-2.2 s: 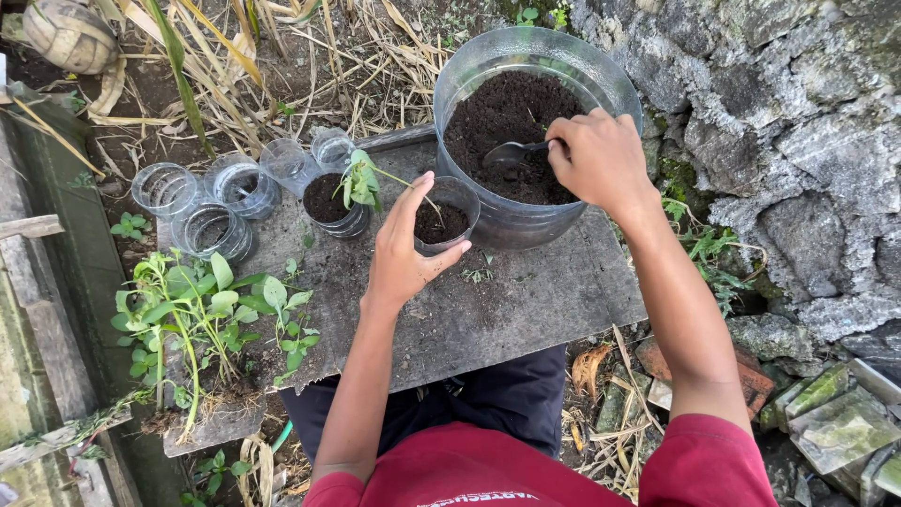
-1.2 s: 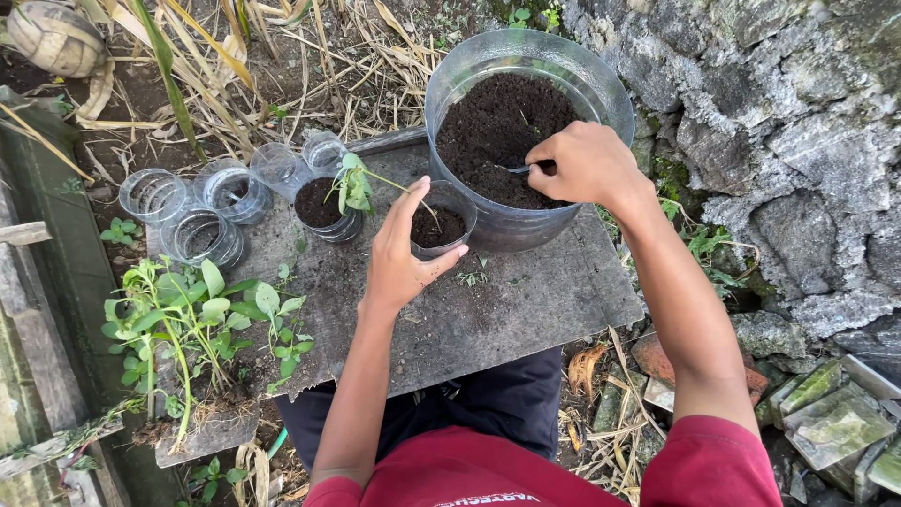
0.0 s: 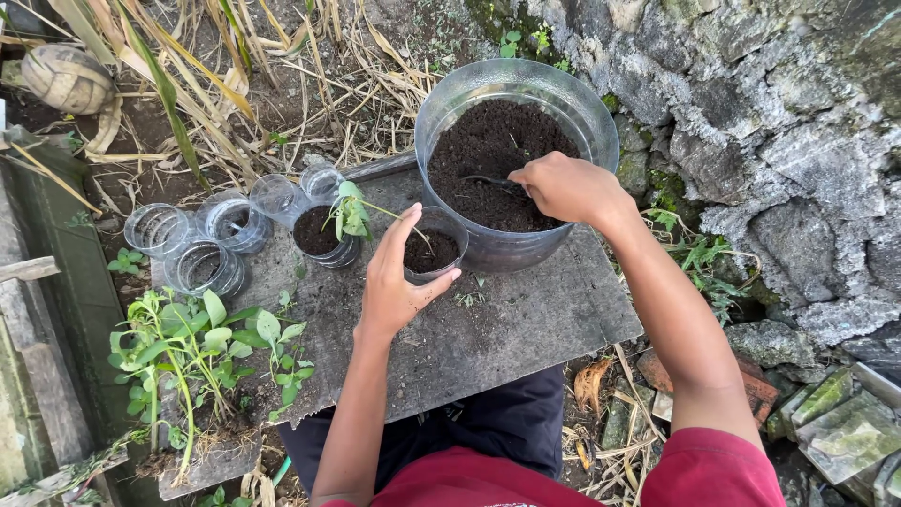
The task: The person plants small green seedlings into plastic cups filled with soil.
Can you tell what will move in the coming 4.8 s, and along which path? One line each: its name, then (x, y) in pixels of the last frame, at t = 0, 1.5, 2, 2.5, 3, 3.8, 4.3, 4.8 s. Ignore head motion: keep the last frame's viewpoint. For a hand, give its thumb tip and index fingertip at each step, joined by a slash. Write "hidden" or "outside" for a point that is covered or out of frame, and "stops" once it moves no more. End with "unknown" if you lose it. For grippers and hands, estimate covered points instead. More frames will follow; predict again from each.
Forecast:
metal spoon: (500, 182) (502, 188) (503, 195) (501, 197) (497, 184) (456, 220) (503, 179) (498, 189)
left hand: (459, 273)/(417, 210) (457, 273)/(415, 210) (453, 275)/(410, 210) (452, 275)/(408, 212) (448, 274)/(403, 210) (448, 273)/(399, 207) (452, 274)/(409, 210) (453, 272)/(409, 209)
right hand: (539, 185)/(514, 179) (526, 186)/(531, 178) (525, 189)/(532, 187) (525, 187)/(530, 188) (528, 179)/(535, 179) (486, 224)/(490, 213) (531, 177)/(537, 175) (519, 190)/(529, 186)

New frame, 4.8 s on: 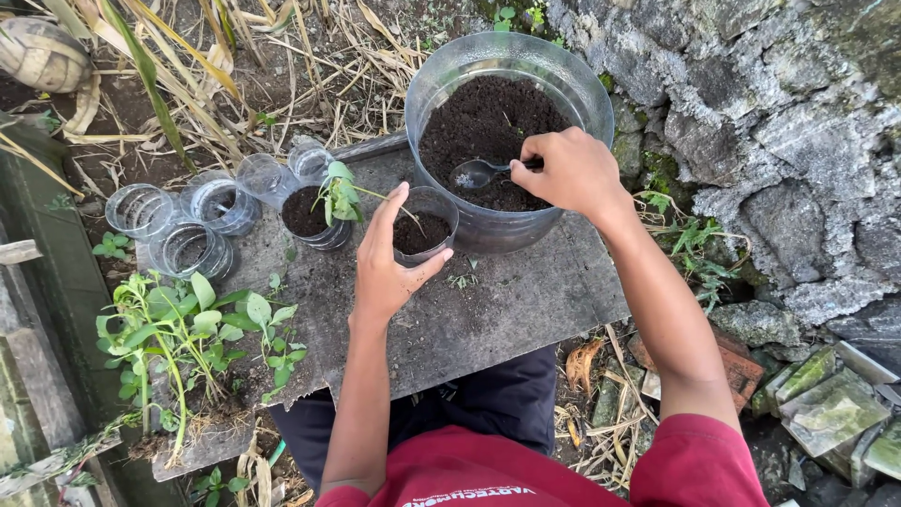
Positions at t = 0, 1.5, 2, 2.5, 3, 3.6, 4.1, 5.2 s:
metal spoon: (496, 169) (495, 181) (497, 170) (475, 181) (463, 194) (518, 174) (511, 180) (511, 189)
right hand: (516, 170)/(527, 165) (516, 176)/(530, 175) (521, 166)/(534, 172) (502, 175)/(522, 182) (489, 200)/(506, 194) (546, 166)/(559, 164) (530, 168)/(547, 169) (530, 176)/(551, 178)

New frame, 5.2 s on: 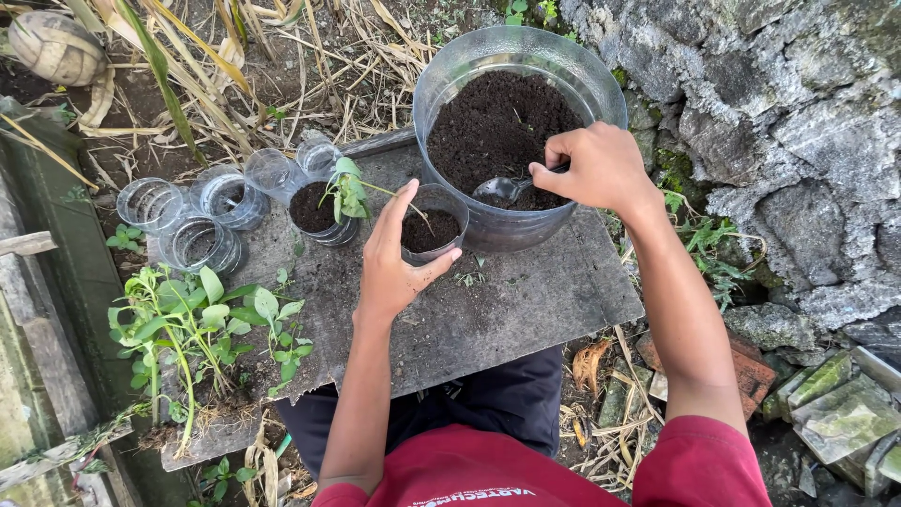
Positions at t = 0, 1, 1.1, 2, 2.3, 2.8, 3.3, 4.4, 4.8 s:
metal spoon: (518, 186) (472, 189) (463, 204) (532, 181) (532, 190) (531, 187) (514, 178) (518, 147) (513, 159)
right hand: (537, 173)/(559, 176) (496, 175)/(516, 184) (491, 188)/(513, 186) (558, 172)/(568, 164) (555, 179)/(568, 177) (558, 172)/(567, 178) (545, 165)/(554, 171) (548, 146)/(560, 145) (536, 154)/(552, 154)

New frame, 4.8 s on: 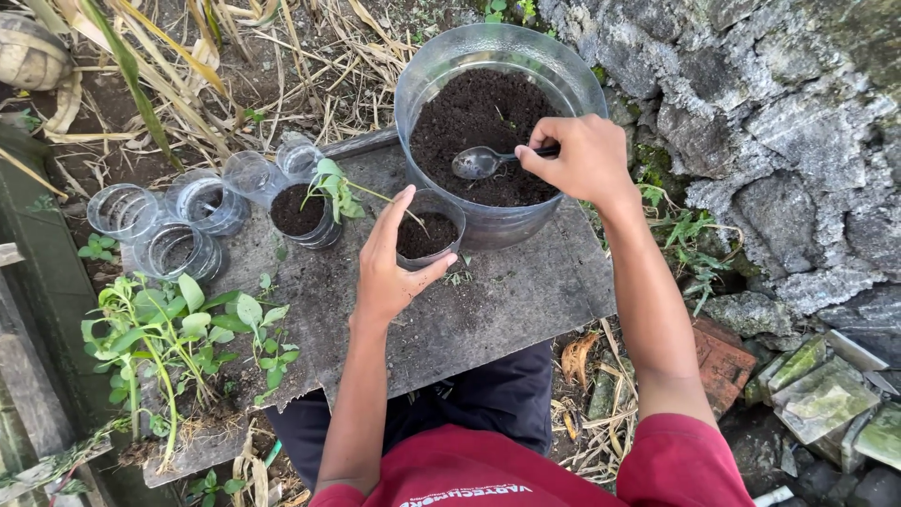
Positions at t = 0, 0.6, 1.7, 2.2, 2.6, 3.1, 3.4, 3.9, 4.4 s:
metal spoon: (500, 158) (501, 166) (508, 151) (538, 175) (528, 182) (529, 174) (496, 183) (465, 200) (493, 165)
right hand: (523, 152)/(538, 152) (520, 157)/(541, 157) (528, 151)/(541, 149) (552, 165)/(579, 157) (548, 170)/(565, 162) (554, 160)/(571, 165) (522, 172)/(543, 179) (499, 196)/(511, 188) (519, 155)/(528, 160)

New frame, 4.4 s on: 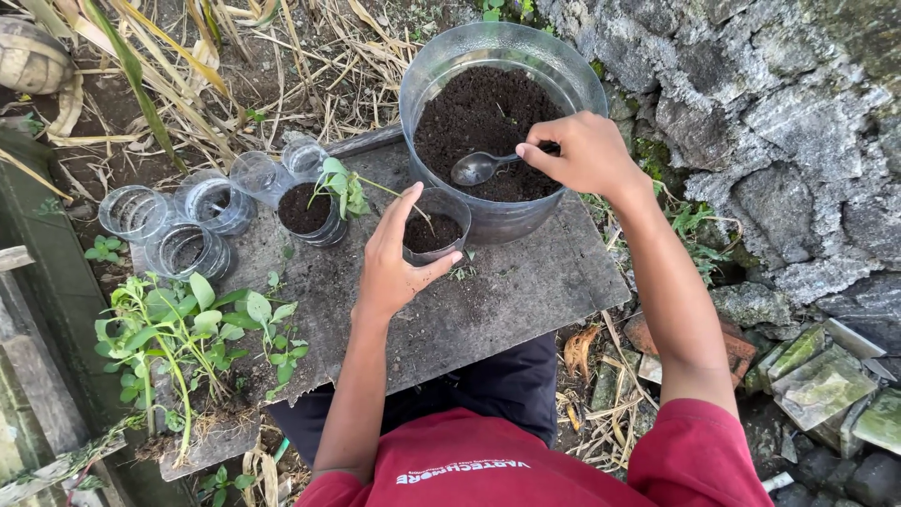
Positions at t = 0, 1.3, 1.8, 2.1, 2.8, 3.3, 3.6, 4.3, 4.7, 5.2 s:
metal spoon: (497, 161) (504, 175) (500, 169) (501, 161) (461, 195) (487, 137) (477, 144) (493, 154) (493, 165) (496, 144)
right hand: (523, 150)/(531, 155) (523, 163)/(540, 165) (526, 157)/(540, 161) (525, 150)/(538, 154) (494, 186)/(510, 177) (521, 131)/(527, 127) (507, 140)/(516, 139) (513, 157)/(522, 146) (512, 163)/(524, 149) (515, 148)/(530, 142)

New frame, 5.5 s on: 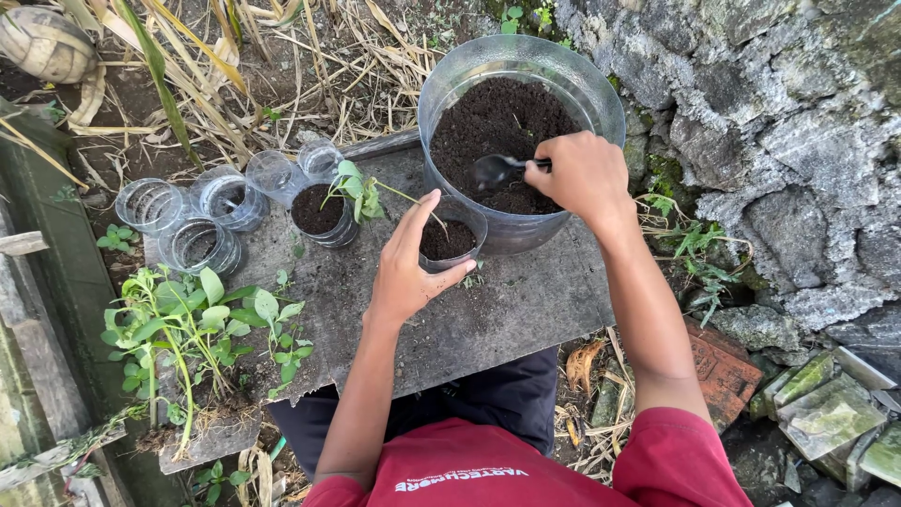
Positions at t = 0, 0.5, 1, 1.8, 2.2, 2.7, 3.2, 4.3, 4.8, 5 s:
metal spoon: (514, 165) (511, 168) (508, 181) (503, 164) (498, 167) (465, 183) (519, 149) (515, 173) (513, 166) (511, 164)
clear plastic cup with soil and seedling: (450, 234) (452, 234) (453, 236) (439, 230) stops
left hand: (472, 266)/(435, 192) (472, 266)/(435, 192) (475, 267)/(436, 194) (463, 262)/(422, 190) (461, 259)/(418, 186) (460, 256)/(413, 185) (464, 258)/(422, 187) stops
right hand: (529, 172)/(541, 163) (525, 170)/(545, 165) (521, 185)/(539, 174) (522, 163)/(542, 160) (521, 165)/(540, 168) (506, 196)/(509, 183) (547, 147)/(547, 141) (535, 169)/(538, 164) (534, 163)/(540, 157) (532, 161)/(542, 155)

